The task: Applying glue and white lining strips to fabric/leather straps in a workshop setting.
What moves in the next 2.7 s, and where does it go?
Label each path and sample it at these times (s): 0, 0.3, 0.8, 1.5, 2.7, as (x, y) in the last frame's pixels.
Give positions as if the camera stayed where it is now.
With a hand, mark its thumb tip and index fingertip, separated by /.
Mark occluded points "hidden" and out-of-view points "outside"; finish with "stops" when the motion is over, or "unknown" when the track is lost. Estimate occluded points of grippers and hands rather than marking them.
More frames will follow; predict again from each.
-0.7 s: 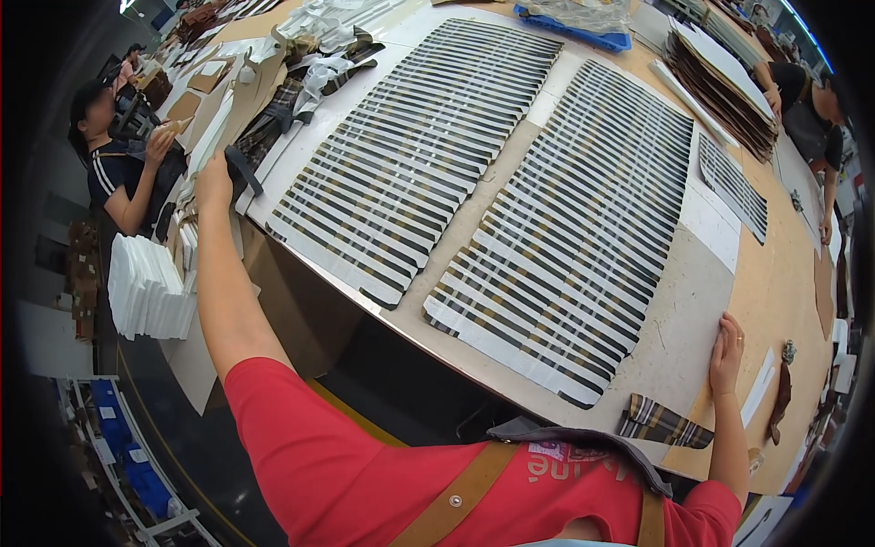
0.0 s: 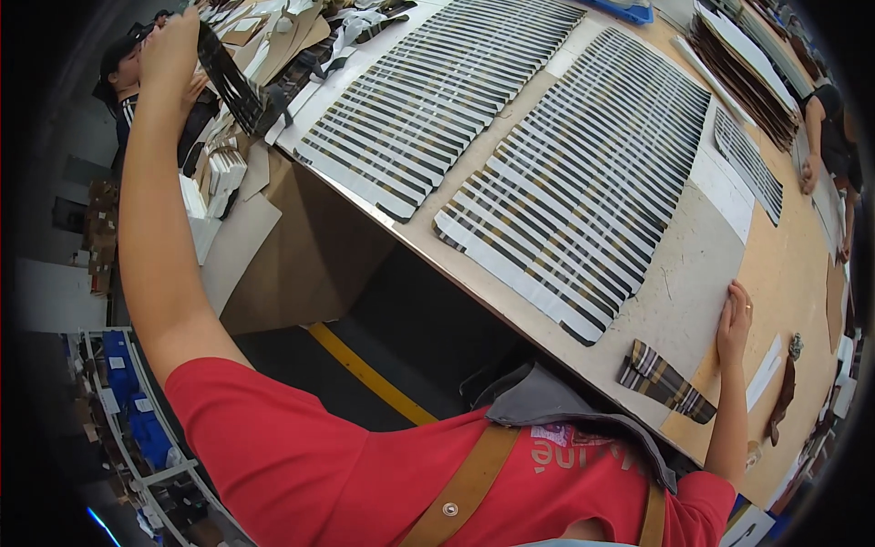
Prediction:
dark plaid fabric strips: (230, 79) (578, 56) (775, 408) (673, 390) (640, 354)
right hand: (732, 307)/(733, 294) (756, 246)/(784, 215) unknown

